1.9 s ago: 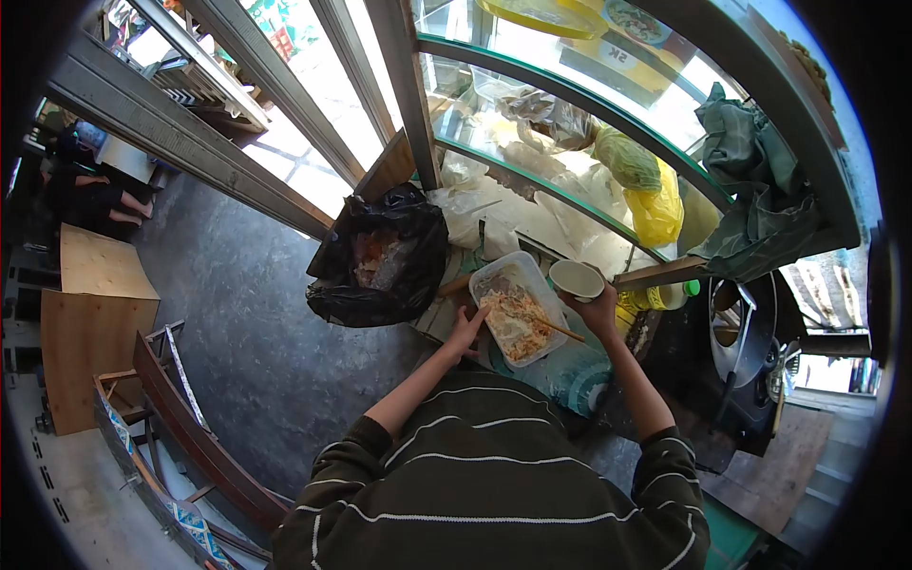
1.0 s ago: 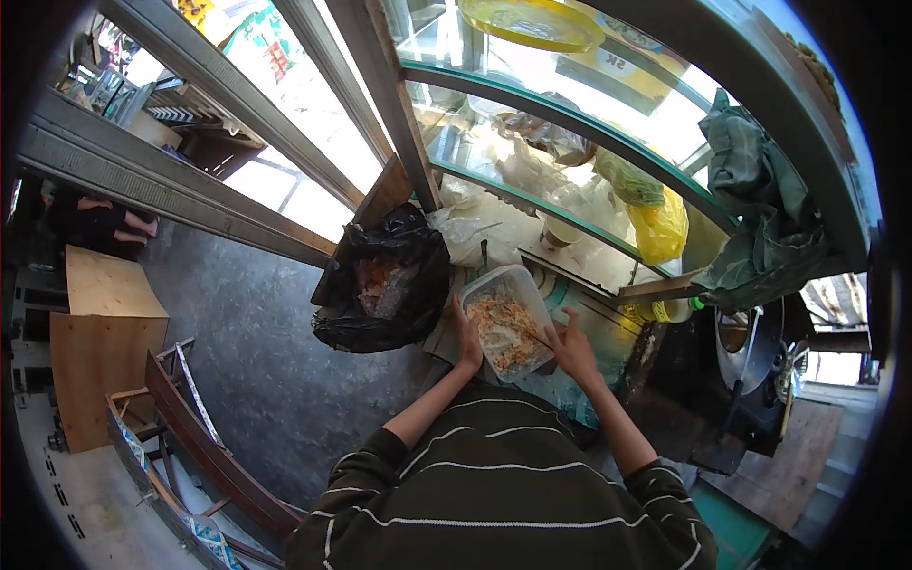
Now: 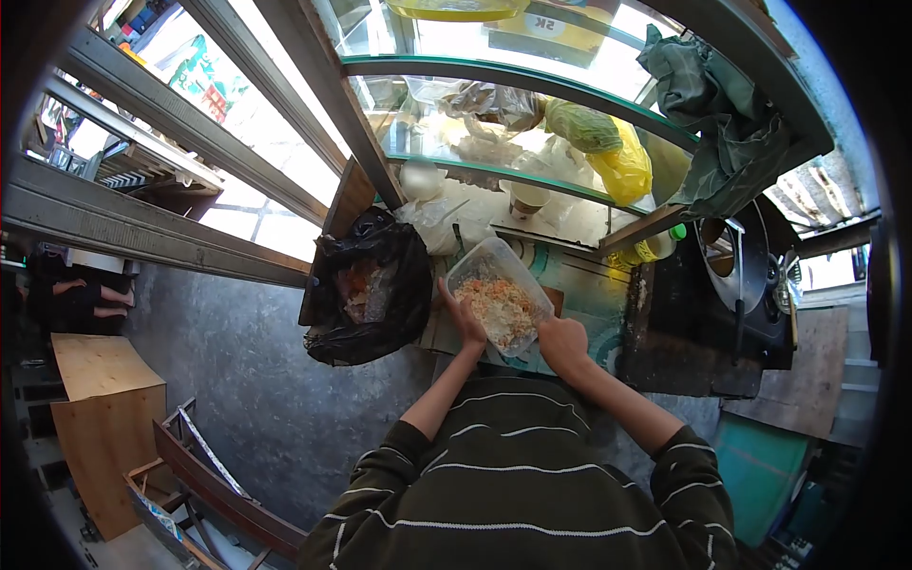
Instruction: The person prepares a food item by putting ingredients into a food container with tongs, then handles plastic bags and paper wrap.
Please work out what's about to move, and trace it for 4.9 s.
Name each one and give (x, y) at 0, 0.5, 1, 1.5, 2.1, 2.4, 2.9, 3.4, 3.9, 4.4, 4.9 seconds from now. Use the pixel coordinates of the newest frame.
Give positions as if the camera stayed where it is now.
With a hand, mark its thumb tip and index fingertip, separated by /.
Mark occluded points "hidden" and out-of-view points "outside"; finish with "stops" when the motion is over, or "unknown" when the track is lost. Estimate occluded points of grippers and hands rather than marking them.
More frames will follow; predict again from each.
wooden-handled mixing spoon: (536, 322) (522, 331) (502, 306) (520, 324) (524, 315) (495, 339) (493, 331) (538, 327) (530, 330) (527, 301) (529, 328)
left hand: (466, 296)/(440, 276) (465, 300)/(440, 280) (460, 296)/(438, 279) (454, 298)/(444, 282) (456, 289)/(443, 272) (450, 292)/(442, 277) (453, 292)/(452, 278) (459, 290)/(457, 272) stops
right hand: (550, 331)/(551, 334) (530, 339)/(533, 341) (507, 311)/(512, 315) (536, 329)/(535, 329) (539, 322)/(538, 322) (504, 358)/(501, 356) (498, 344)/(501, 344) (557, 331)/(560, 329) (535, 339)/(546, 342) (534, 314)/(532, 314) (540, 345)/(538, 341)

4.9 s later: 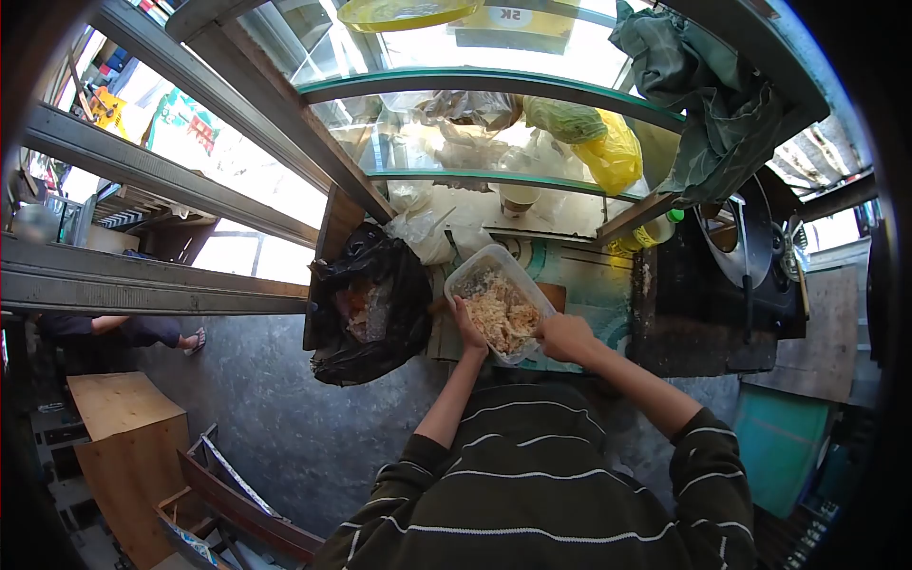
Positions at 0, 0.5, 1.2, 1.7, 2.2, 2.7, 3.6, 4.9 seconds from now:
clear plastic container of food mixture: (500, 304) (503, 306) (502, 305) (507, 307) (515, 312) (517, 319) (511, 315) (488, 292)
wooden-handled mixing spoon: (530, 331) (518, 327) (514, 307) (507, 341) (548, 340) (537, 360) (539, 350) (516, 319)
left hand: (454, 299)/(459, 284) (460, 298)/(470, 284) (462, 298)/(467, 284) (465, 299)/(472, 289) (475, 290)/(479, 277) (478, 298)/(486, 285) (465, 306)/(471, 291) (434, 262)/(463, 255)
right hand: (543, 346)/(541, 342) (532, 350)/(532, 349) (527, 327)/(531, 323) (514, 348)/(514, 345) (562, 344)/(569, 344) (541, 359)/(553, 363) (554, 355)/(556, 354) (544, 332)/(541, 323)

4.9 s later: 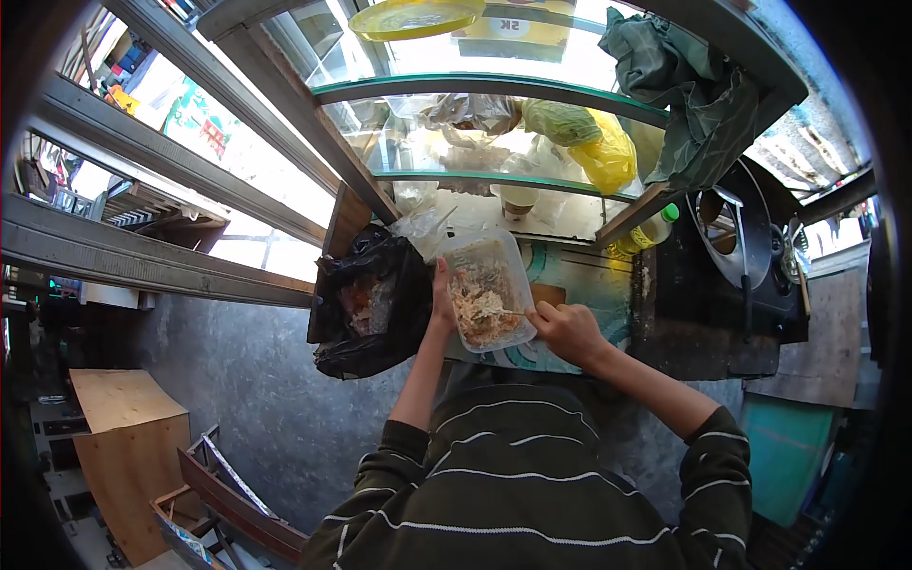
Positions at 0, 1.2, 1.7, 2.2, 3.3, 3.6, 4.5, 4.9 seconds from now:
wooden-handled mixing spoon: (513, 312) (518, 319) (521, 322) (507, 315) (499, 337) (491, 299) (512, 292) (518, 282)
left hand: (436, 259)/(464, 254) (439, 290)/(438, 273) (435, 293)/(435, 272) (430, 293)/(443, 276) (440, 285)/(442, 267) (446, 285)/(454, 264) (452, 278)/(451, 258) (485, 280)/(447, 268)
right hand: (541, 326)/(538, 317) (529, 323)/(529, 319) (546, 334)/(536, 325) (518, 322)/(521, 322) (504, 330)/(512, 334) (498, 300)/(502, 304) (526, 299)/(524, 293) (531, 295)/(533, 282)

